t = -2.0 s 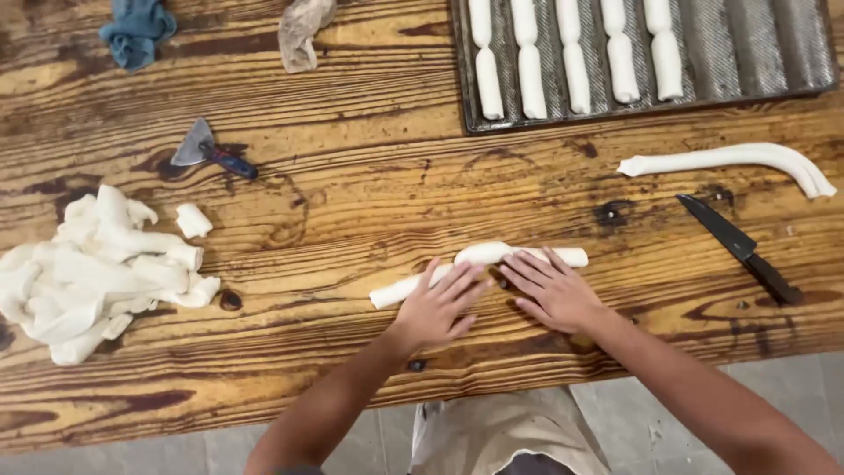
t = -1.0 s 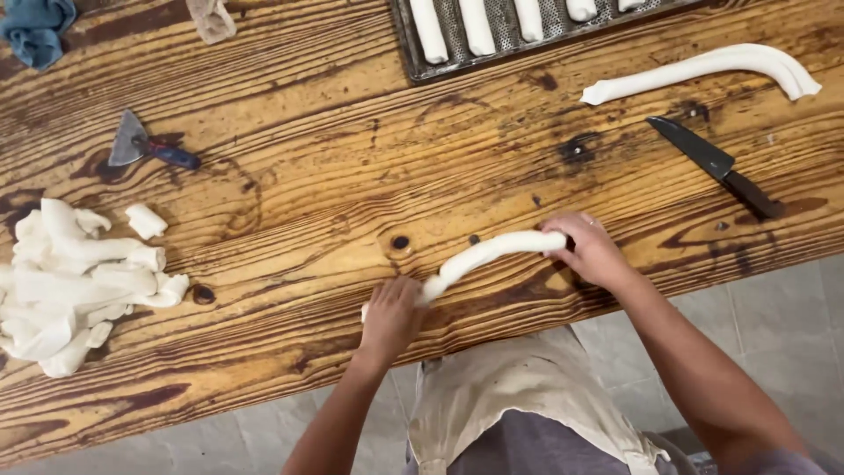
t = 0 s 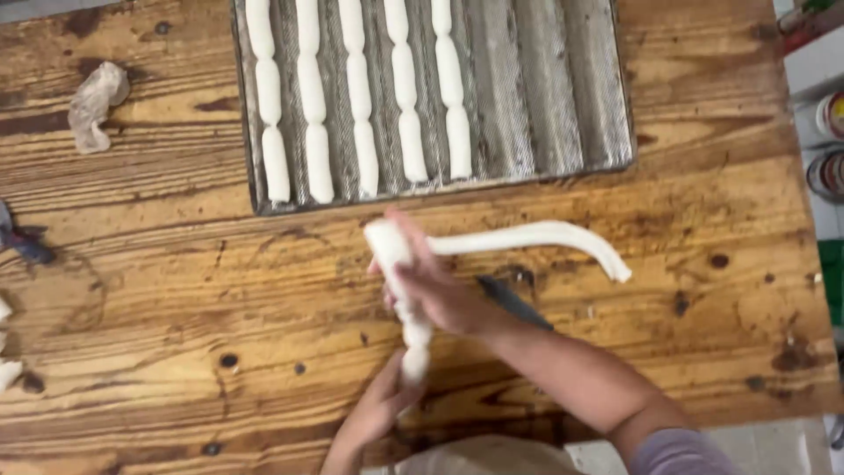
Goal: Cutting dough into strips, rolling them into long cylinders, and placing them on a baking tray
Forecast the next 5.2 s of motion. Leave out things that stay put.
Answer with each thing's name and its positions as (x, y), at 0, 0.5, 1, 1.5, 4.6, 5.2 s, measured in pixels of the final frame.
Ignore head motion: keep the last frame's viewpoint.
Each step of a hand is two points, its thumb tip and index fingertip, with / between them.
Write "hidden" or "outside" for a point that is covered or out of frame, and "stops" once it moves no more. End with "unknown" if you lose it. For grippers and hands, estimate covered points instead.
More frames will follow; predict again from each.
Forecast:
white dough strip: (411, 317) (489, 49) (491, 50) (486, 46) (491, 58) (486, 54)
left hand: (417, 391)/(419, 349) (489, 106)/(492, 104) (477, 119)/(487, 110) (472, 97)/(489, 96) (472, 61)/(481, 33) (480, 66)/(472, 52)
right hand: (396, 268)/(388, 214) (505, 21)/(518, 10) (551, 85)/(523, 78) (548, 83)/(518, 77) unknown

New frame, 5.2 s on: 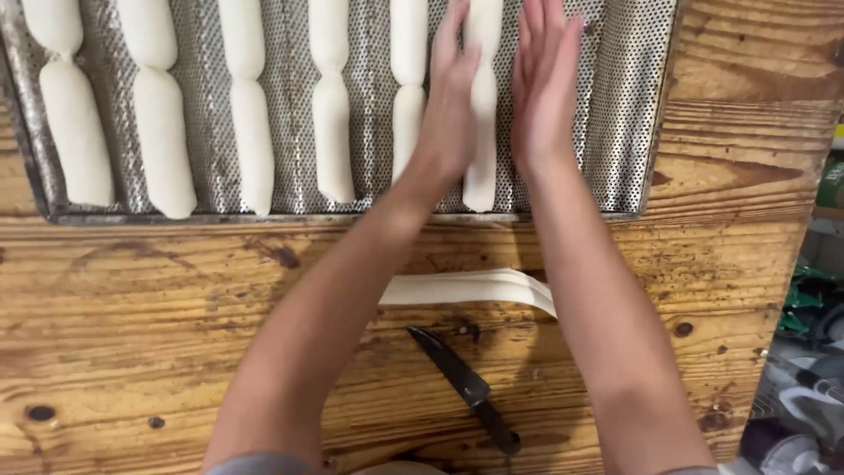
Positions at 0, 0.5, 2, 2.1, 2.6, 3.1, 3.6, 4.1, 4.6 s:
white dough strip: (484, 26) (475, 54) stops
white dough strip: (475, 286) (478, 287) (442, 259) (408, 303) (422, 306) (429, 309) (433, 304) (447, 285) (427, 255)
left hand: (472, 59)/(460, 12) (371, 286)/(397, 242) (380, 357)/(363, 335) (332, 396)/(330, 360) (336, 395)/(304, 354) (385, 427)/(346, 381) (365, 402)/(335, 355) (333, 348)/(287, 306) (252, 276)/(183, 241)
right hand: (577, 33)/outside (486, 337)/(522, 289) (530, 319)/(534, 288) (510, 345)/(502, 322) (337, 400)/(329, 350) (400, 403)/(400, 347) (450, 361)/(457, 306) (518, 326)/(531, 275) (568, 248)/(631, 210)

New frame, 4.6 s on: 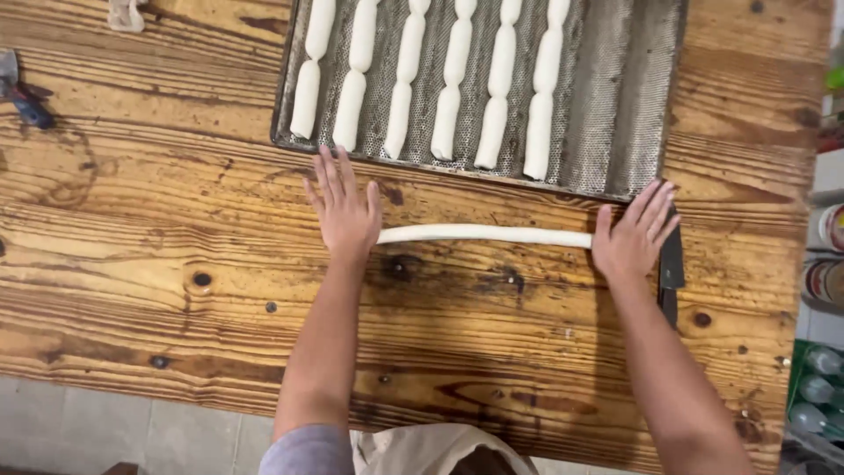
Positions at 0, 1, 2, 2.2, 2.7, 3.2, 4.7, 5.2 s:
white dough strip: (485, 232) (441, 355) (437, 274) (443, 316) (430, 254) (429, 300) (413, 437) (418, 415)
left hand: (376, 188)/(344, 154) (379, 392)/(377, 378) (322, 229)/(283, 201) (328, 309)/(304, 273) (271, 171)/(239, 143) (414, 318)/(411, 277) (397, 446)/(411, 411) (394, 399)/(411, 370)
right hand: (599, 210)/(648, 183) (471, 389)/(466, 354) (524, 242)/(553, 209) (526, 325)/(542, 285) (549, 195)/(590, 166) (450, 337)/(449, 304) (432, 446)/(426, 395) (446, 400)/(432, 361)

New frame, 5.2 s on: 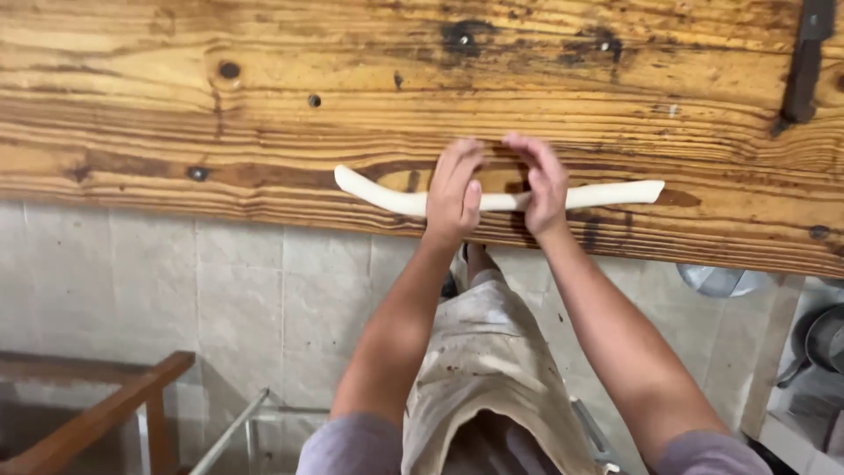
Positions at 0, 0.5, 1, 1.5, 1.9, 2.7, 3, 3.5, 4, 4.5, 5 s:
white dough strip: (498, 202) (499, 144) (501, 164) (500, 163) (505, 142) (508, 100) (516, 114) (529, 123) (531, 141) (524, 157) (526, 177)
left hand: (472, 182)/(485, 157) (487, 111)/(489, 70) (487, 130)/(482, 84) (437, 221)/(429, 175) (450, 85)/(421, 38) (475, 121)/(478, 71) (495, 145)/(499, 99) (521, 168)/(546, 127) (529, 202)/(552, 173) (473, 217)/(469, 184) (471, 236)/(466, 206)
right hand: (536, 170)/(511, 142) (523, 135)/(513, 93) (524, 131)/(531, 90) (569, 215)/(576, 172) (571, 102)/(575, 60) (553, 120)/(547, 77) (549, 168)/(533, 128) (558, 169)/(557, 118) (573, 172)/(567, 134) (621, 173)/(621, 136) (605, 184)/(611, 156)

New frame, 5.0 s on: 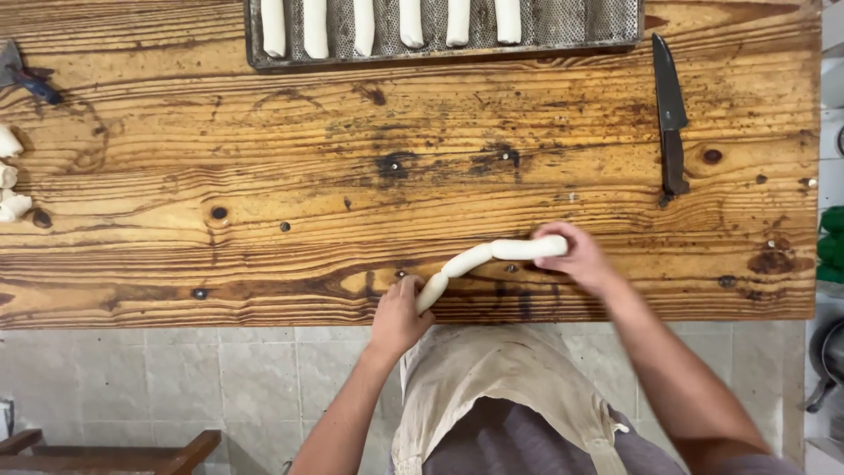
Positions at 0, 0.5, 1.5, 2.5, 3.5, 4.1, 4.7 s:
white dough strip: (467, 260) (476, 232) outside outside outside outside outside
left hand: (429, 314)/(422, 288) (448, 239)/(456, 253) outside outside outside outside (576, 63)/(583, 19)
right hand: (531, 262)/(533, 237) (525, 169)/(501, 167) outside outside outside outside outside

